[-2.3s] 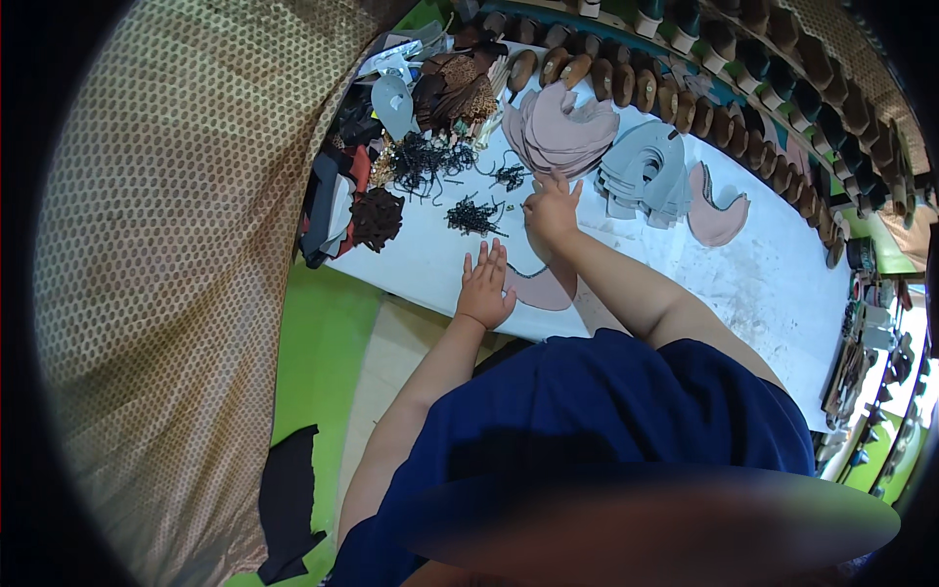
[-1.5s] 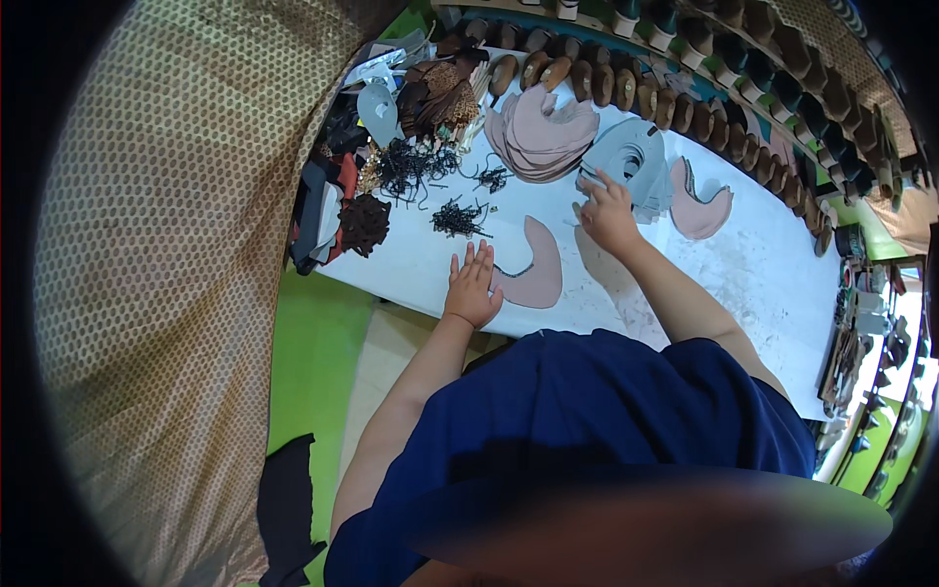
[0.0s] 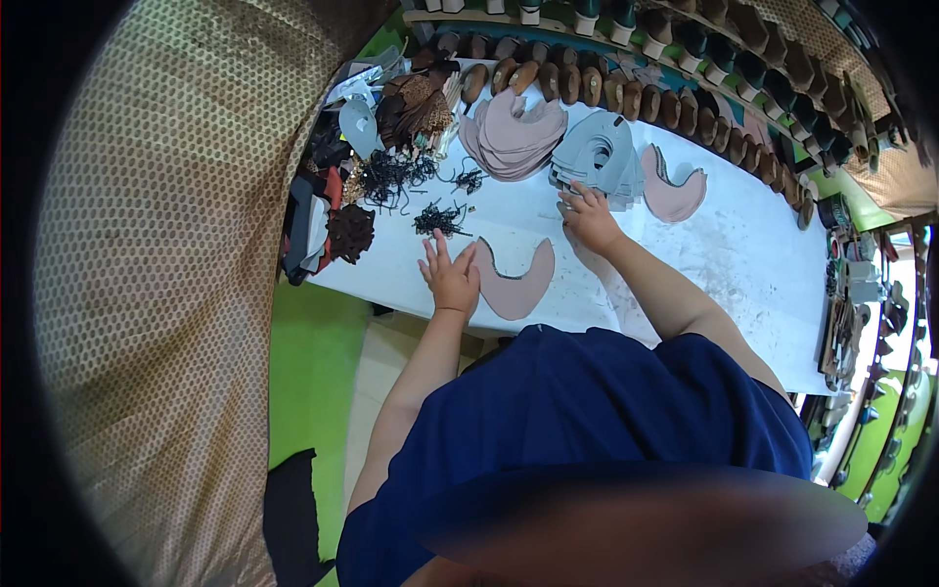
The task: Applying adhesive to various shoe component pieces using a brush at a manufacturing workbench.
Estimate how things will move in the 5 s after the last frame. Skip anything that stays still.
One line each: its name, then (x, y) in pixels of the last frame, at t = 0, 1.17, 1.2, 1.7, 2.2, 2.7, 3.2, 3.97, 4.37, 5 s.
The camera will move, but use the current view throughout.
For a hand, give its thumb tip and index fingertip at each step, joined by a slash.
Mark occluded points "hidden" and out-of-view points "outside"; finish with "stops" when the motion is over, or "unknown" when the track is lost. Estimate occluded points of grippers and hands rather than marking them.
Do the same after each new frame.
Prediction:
short thin stick: hidden hidden hidden (536, 272) (534, 262) (539, 236) hidden hidden hidden hidden
left hand: (477, 270)/(471, 245) (514, 302)/(520, 282) (514, 303)/(521, 283) (520, 304)/(530, 275) (519, 305)/(530, 276) (519, 303)/(529, 272) (531, 299)/(532, 262) (522, 296)/(523, 259) (434, 290)/(395, 262) (441, 296)/(402, 252)
right hand: (568, 224)/(563, 214) (529, 278)/(521, 266) (529, 278)/(521, 267) (555, 268)/(552, 264) (546, 259)/(531, 241) (547, 255)/(542, 250) (540, 253)/(525, 232) (542, 237)/(542, 229) (551, 268)/(541, 253) (554, 269)/(539, 256)

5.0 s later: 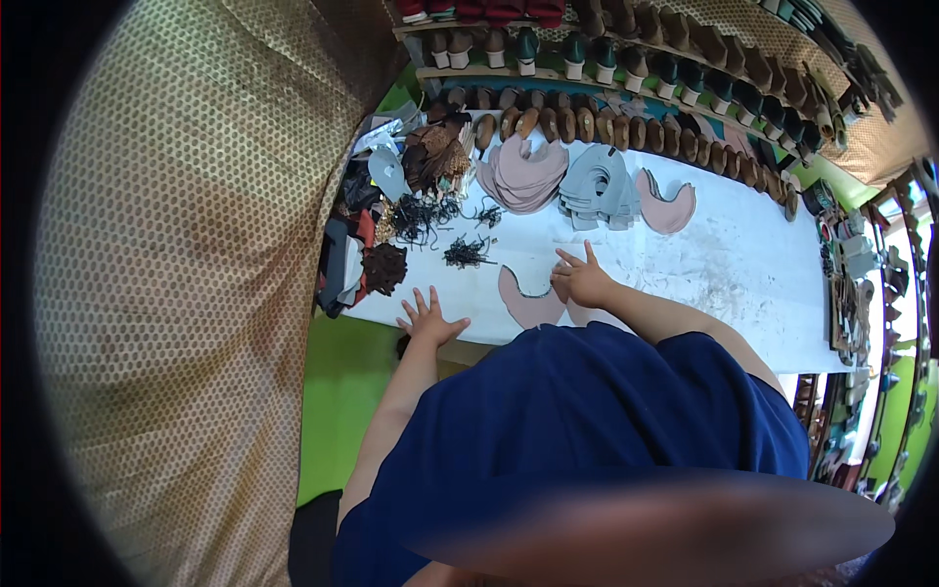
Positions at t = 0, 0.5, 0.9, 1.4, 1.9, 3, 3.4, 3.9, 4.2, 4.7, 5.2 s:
short thin stick: hidden hidden hidden hidden (569, 248) hidden hidden hidden hidden (579, 265) (579, 265)
left hand: (468, 324)/(430, 287) (445, 323)/(422, 276) (444, 326)/(428, 280) unknown
right hand: (569, 289)/(554, 280) (520, 267)/(517, 255) (463, 234)/(464, 229) (467, 236)/(471, 232) (572, 249)/(572, 246) (568, 290)/(558, 278) (567, 290)/(557, 277) (562, 287)/(557, 278) (569, 285)/(560, 276) (559, 317)/(548, 308) (542, 326)/(538, 322)

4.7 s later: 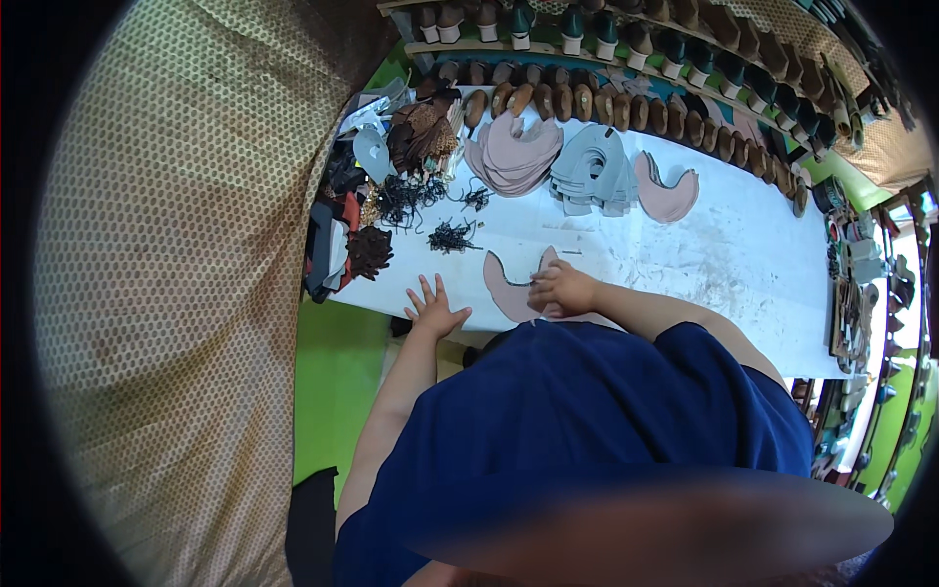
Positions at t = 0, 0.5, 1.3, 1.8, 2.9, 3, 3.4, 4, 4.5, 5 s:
small bundle of black cords: (453, 236) (453, 236) (453, 236) (453, 236) (428, 186) (432, 187) (431, 185) (420, 216) (416, 194) (368, 157)
short thin stick: (571, 251) (571, 251) (574, 250) (588, 239) hidden hidden hidden (558, 230) stops
right hand: (548, 305)/(536, 296) (530, 314)/(527, 308) (577, 251)/(579, 250) (589, 246)/(591, 242) (441, 181)/(435, 170) (439, 180)/(433, 168) (428, 174)/(432, 165) (451, 164)/(461, 158) (446, 195)/(448, 190) (413, 149)/(418, 137)

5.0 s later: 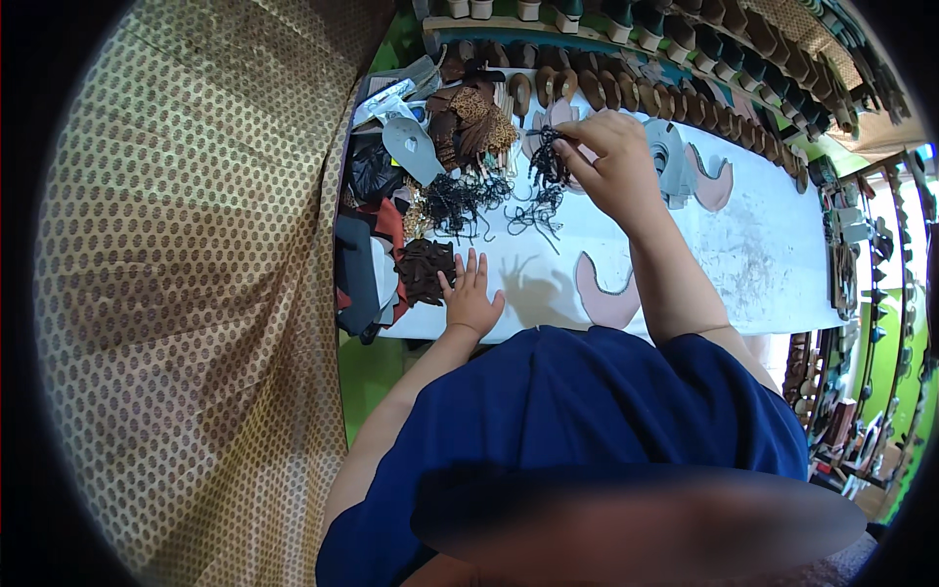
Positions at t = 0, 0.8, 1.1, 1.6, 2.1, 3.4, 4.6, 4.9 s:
small bundle of black cords: (549, 161) (519, 226) (533, 225) stops
large tangle of black cords: (464, 201) (464, 201) (454, 203) (473, 173) (501, 188) (556, 130) (518, 158) (581, 125)
right hand: (559, 149)/(563, 134) (537, 217)/(531, 205) (470, 205)/(459, 189) (515, 109)/(509, 99) (540, 178)/(531, 162) (567, 83)/(574, 64) (540, 142)/(526, 121) (647, 112)/(636, 91)

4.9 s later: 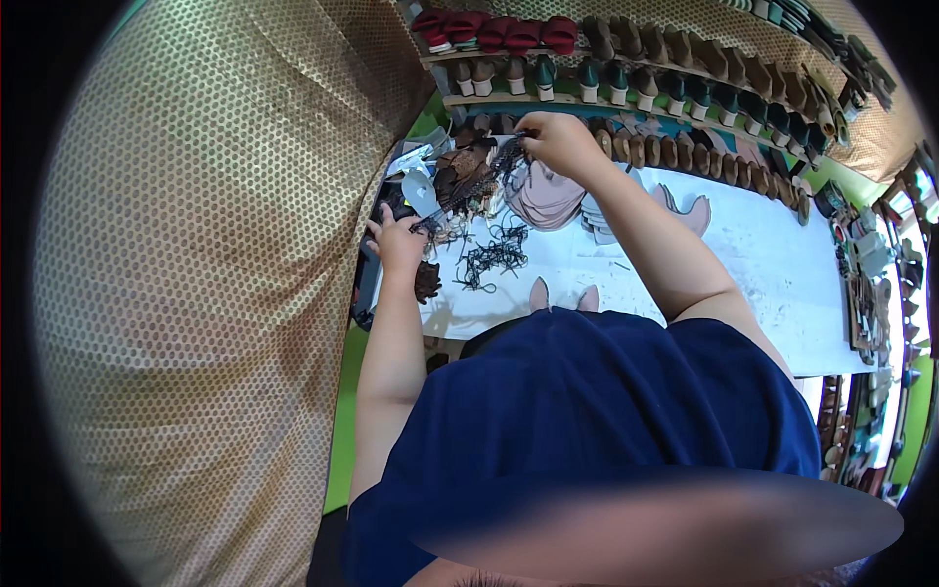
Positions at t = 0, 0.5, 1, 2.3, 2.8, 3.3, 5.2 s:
large tangle of black cords: (499, 164) (571, 185) (528, 213) (512, 243) stops
single black cord: hidden hidden hidden hidden hidden (454, 254) (457, 275)
left hand: (427, 230)/(419, 219) (424, 238)/(416, 232) (418, 231)/(421, 231) (456, 223)/(460, 214) (466, 247)/(460, 248) (435, 258)/(437, 259) (452, 295)/(450, 304)
right hand: (524, 143)/(520, 131) (563, 161)/(566, 153) (530, 186)/(525, 177) (526, 201)/(535, 213) (523, 222)/(527, 228) (529, 252)/(536, 253) (510, 263)/(515, 262)

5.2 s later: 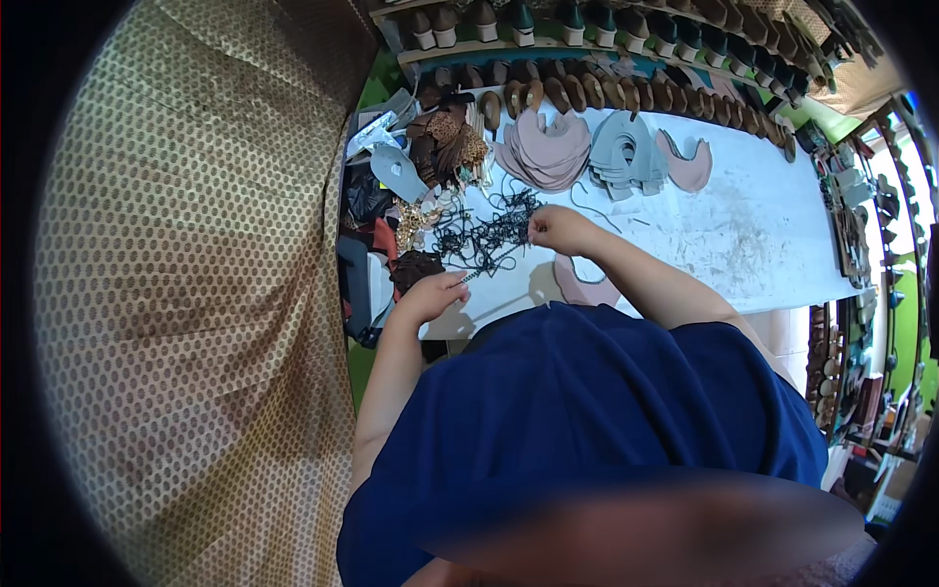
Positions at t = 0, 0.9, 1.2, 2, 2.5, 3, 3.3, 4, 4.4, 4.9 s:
single black cord: (481, 269) (469, 298) (494, 284) (479, 306) (478, 304) (478, 304) (478, 304) (494, 306) (503, 303) (496, 311)
single black cord: hidden hidden hidden hidden (466, 270) (471, 266) (476, 295) stops
left hand: (466, 287)/(464, 296) (425, 325)/(416, 314) (477, 316)/(471, 315) (444, 333)/(439, 319) (440, 288)/(434, 272) (455, 283)/(452, 283) (446, 318)/(441, 316) (467, 332)/(464, 324) (478, 330)/(476, 322) (456, 338)/(454, 336)
right hand: (529, 238)/(533, 236) (541, 255)/(537, 252) (544, 268)/(541, 267) (526, 275)/(523, 274) (495, 260)/(493, 255) (497, 257)/(496, 250) (512, 284)/(519, 275) (532, 296)/(523, 283) (545, 285)/(543, 275) (558, 245)/(557, 240)

